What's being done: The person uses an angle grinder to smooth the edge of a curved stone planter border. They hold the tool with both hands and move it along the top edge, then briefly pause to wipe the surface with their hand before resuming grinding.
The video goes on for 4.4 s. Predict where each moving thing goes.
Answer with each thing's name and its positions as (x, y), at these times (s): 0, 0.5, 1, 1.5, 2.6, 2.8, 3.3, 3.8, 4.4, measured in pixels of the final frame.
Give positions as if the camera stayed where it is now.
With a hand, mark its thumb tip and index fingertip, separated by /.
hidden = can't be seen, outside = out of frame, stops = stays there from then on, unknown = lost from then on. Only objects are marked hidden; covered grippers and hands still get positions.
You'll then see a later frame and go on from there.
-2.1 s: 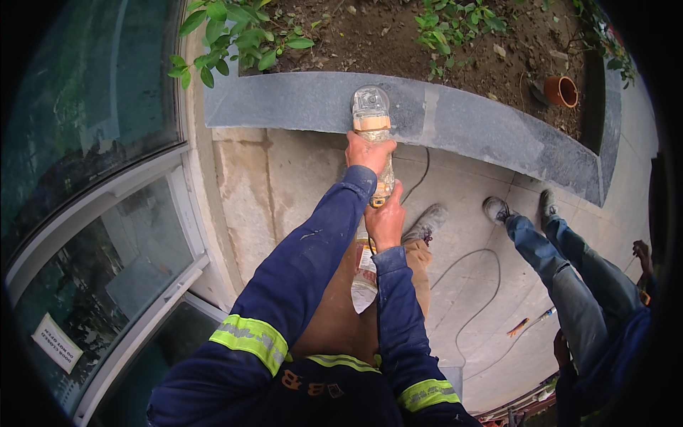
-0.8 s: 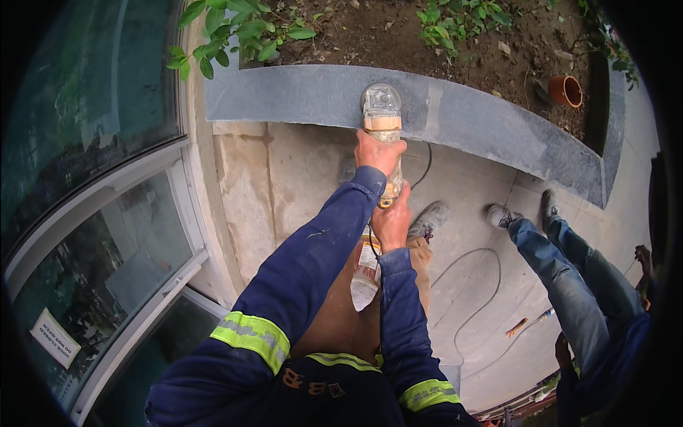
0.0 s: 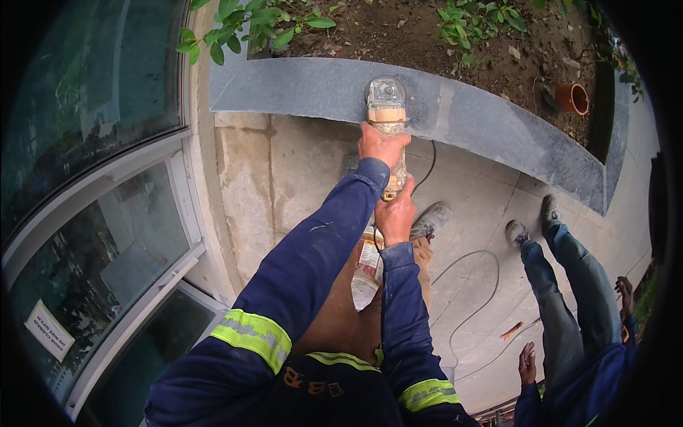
orange angle grinder: (388, 136) (383, 144) (390, 143) (395, 138) (379, 129) (374, 123) (372, 136) (370, 126) (371, 133)
left hand: (406, 138)/(376, 127) (401, 144)/(372, 135) (407, 145)/(377, 134) (411, 140)/(381, 128) (397, 130)/(368, 122) (392, 125)/(363, 119) (390, 135)/(362, 126) (387, 127)/(360, 119) (389, 133)/(361, 126)
right hand: (379, 196)/(408, 176) (376, 204)/(404, 182) (380, 203)/(408, 183) (383, 199)/(411, 178) (373, 191)/(400, 169) (371, 187)/(398, 165) (369, 196)/(395, 174) (368, 191)/(394, 167) (369, 195)/(396, 173)

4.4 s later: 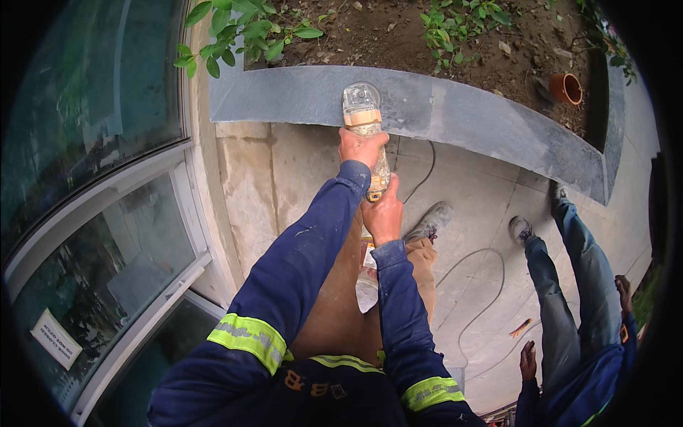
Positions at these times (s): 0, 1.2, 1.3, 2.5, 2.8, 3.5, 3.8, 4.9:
orange angle grinder: (366, 137) (395, 126) (395, 129) (397, 146) (392, 144) (403, 144) (394, 135) (353, 219)
left hand: (383, 135)/(357, 130) (413, 133)/(384, 124) (412, 134)/(383, 124) (414, 147)/(384, 138) (411, 144)/(382, 136) (419, 144)/(390, 135) (411, 136)/(382, 128) (328, 194)/(363, 166)
right hand: (367, 197)/(393, 174) (386, 192)/(415, 171) (385, 192)/(414, 171) (389, 206)/(417, 185) (388, 203)/(414, 180) (394, 202)/(421, 182) (387, 195)/(415, 174) (368, 290)/(369, 266)

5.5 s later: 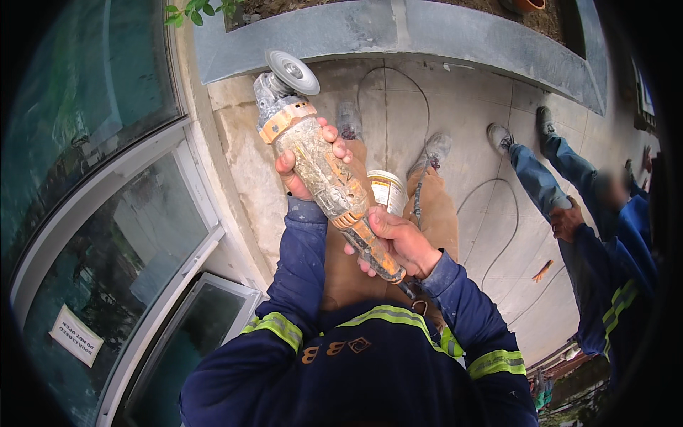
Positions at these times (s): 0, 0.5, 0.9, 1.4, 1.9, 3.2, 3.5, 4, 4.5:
orange angle grinder: (323, 174) (332, 181) (280, 211) (221, 151) outside (349, 43) (347, 25) (365, 71) (358, 86)
left hand: (277, 157)/(320, 118) (281, 159)/(325, 121) (219, 194)/(251, 148) (148, 129)/(193, 87) outside outside outside outside (298, 10)/(352, 1)
right hand: (374, 212)/(351, 220) (381, 216)/(352, 229) (552, 259)/(533, 242) (435, 319)/(426, 317) (331, 279)/(324, 275) (349, 251)/(344, 251) (394, 242)/(389, 239) (549, 299)/(555, 301) (443, 239)/(437, 238)

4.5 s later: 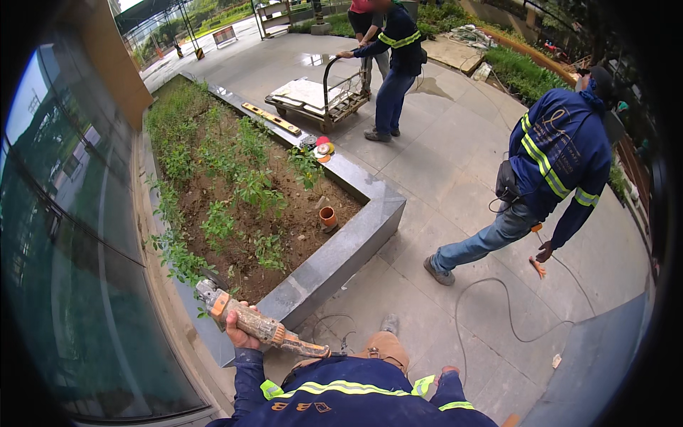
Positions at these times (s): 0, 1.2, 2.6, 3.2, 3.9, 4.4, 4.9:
orange angle grinder: (257, 325) (263, 312) (286, 318) (282, 329) (279, 339) (276, 331) (277, 321)
left hand: (231, 312)/(243, 303) (238, 291)/(251, 285) (261, 302)/(271, 294) (257, 313)/(263, 309) (249, 328)/(258, 321) (250, 319)/(259, 310) (254, 306)/(264, 295)
right hand: (441, 366)/(440, 370) (424, 376)/(428, 377) (312, 346)/(318, 328) (310, 351)/(313, 332) (310, 359)/(311, 338) (307, 352)/(307, 335) (307, 346)/(308, 329)

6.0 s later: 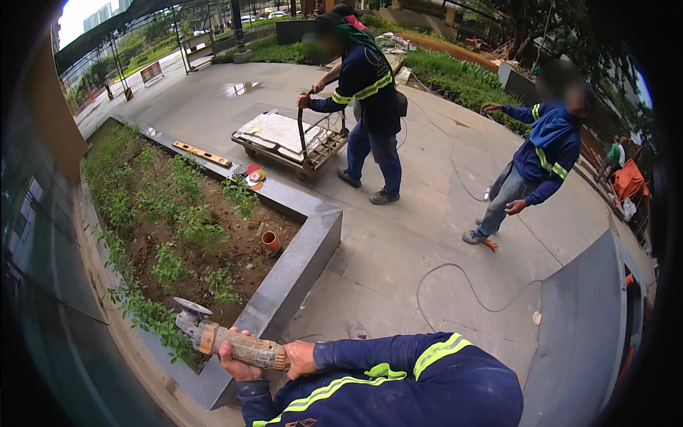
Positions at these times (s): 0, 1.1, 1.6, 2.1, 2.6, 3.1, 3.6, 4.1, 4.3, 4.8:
orange angle grinder: (256, 352) (249, 346) (249, 350) (247, 356) (266, 370) (269, 364) stops
left hand: (223, 343)/(232, 329) (217, 340)/(224, 330) (219, 344)/(222, 335) (216, 347)/(217, 343) (262, 359)/(256, 362) (269, 354)/(262, 364) stops
right hand: (292, 377)/(284, 364) (293, 365)/(281, 335) (293, 363)/(277, 344) (287, 369)/(264, 338) (305, 387)/(292, 364) (296, 387)/(294, 368) stops

